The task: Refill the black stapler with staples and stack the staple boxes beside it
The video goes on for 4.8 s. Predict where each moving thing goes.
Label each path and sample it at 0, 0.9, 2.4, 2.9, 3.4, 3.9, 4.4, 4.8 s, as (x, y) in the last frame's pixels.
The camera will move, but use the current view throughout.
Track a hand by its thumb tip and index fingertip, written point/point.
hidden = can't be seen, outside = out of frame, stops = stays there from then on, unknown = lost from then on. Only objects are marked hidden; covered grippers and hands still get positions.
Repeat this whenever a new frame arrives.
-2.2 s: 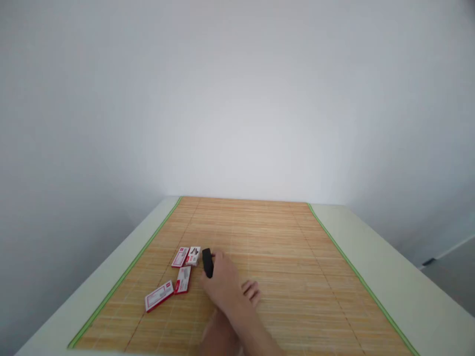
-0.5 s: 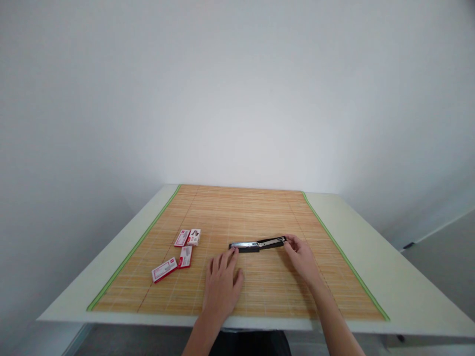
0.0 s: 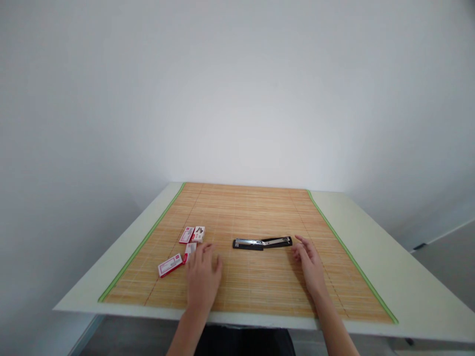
red and white staple box with grey picture: (190, 250) (253, 269) (247, 273) (246, 274) (245, 274) (253, 274) (261, 274) (258, 276)
strip of metal staples: hidden hidden hidden hidden (249, 271) (260, 269) stops
left hand: (217, 257)/(217, 244) (252, 277)/(258, 265) (239, 281)/(241, 268) (240, 281)/(241, 268) (241, 282)/(242, 268) (241, 282)/(241, 268) (247, 284)/(247, 269) (253, 284)/(251, 264)
right hand: (299, 245)/(297, 237) (264, 268)/(262, 277) (259, 269)/(253, 273) (254, 273)/(250, 274) (253, 271)/(251, 275) (267, 271)/(266, 273) (275, 280)/(271, 270) (267, 281)/(264, 263)

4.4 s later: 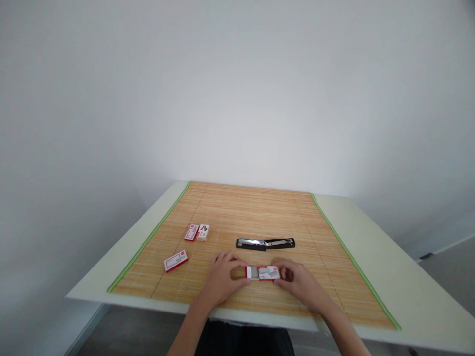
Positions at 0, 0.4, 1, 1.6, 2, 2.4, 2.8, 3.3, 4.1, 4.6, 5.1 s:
black stapler: (266, 244) (266, 244) (266, 246) (272, 262) (273, 261) (274, 261) (275, 263) (257, 259) (278, 266) (278, 266) (266, 265)
red and white staple box with grey picture: (265, 273) (262, 274) (261, 278) (261, 278) (261, 278) (261, 278) (261, 278) (261, 278) (262, 279) (244, 274) (254, 272)
strip of metal staples: (262, 268) (262, 268) (261, 268) (254, 260) (255, 260) (252, 261) (255, 261) hidden hidden hidden hidden
left hand: (250, 283)/(250, 268) (255, 283)/(254, 264) (247, 247)/(245, 235) (256, 268)/(254, 259) (256, 268)/(254, 259) (256, 267)/(253, 259) (255, 271)/(252, 259) (256, 267)/(252, 259) (263, 287)/(265, 258) (252, 292)/(250, 261) (263, 291)/(257, 262)
right hand: (277, 281)/(273, 271) (269, 281)/(267, 264) (261, 271)/(257, 269) (257, 261)/(255, 259) (258, 262)/(256, 257) (258, 267)/(257, 265) (305, 257)/(305, 250) (256, 260)/(256, 253) (279, 256)/(279, 245) (281, 260)/(280, 248) (269, 258)/(265, 249)

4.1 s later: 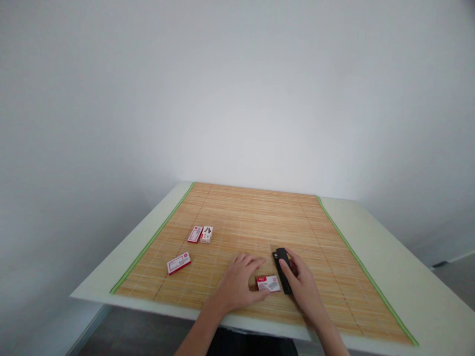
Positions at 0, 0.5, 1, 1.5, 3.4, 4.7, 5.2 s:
black stapler: (284, 270) (283, 271) (271, 269) stops
red and white staple box with grey picture: (268, 284) (248, 278) (259, 276) (259, 277) hidden hidden hidden
red staple box with white label: (195, 234) (195, 234) (195, 234) (195, 234) hidden (260, 275) (260, 275)
left hand: (268, 292)/(270, 262) (256, 297)/(254, 264) (268, 297)/(262, 266) (236, 279)/(235, 248) (218, 249)/(215, 232) (264, 297)/(266, 266) (232, 238)/(230, 229)
right hand: (285, 260)/(284, 249) (287, 264)/(285, 252) (275, 262)/(270, 252) (280, 260)/(278, 249) unknown

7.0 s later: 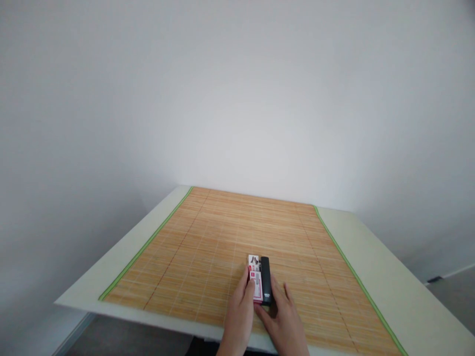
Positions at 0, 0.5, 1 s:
black stapler: (266, 280) (301, 280) (330, 281)
red staple box with white label: (256, 286) (293, 285) hidden
small white staple box with stapler picture: (254, 263) (288, 263) hidden
left hand: (253, 278)/(251, 266) (289, 285)/(290, 265) unknown
right hand: (259, 304)/(265, 274) (297, 303)/(299, 275) (329, 303)/(327, 282)

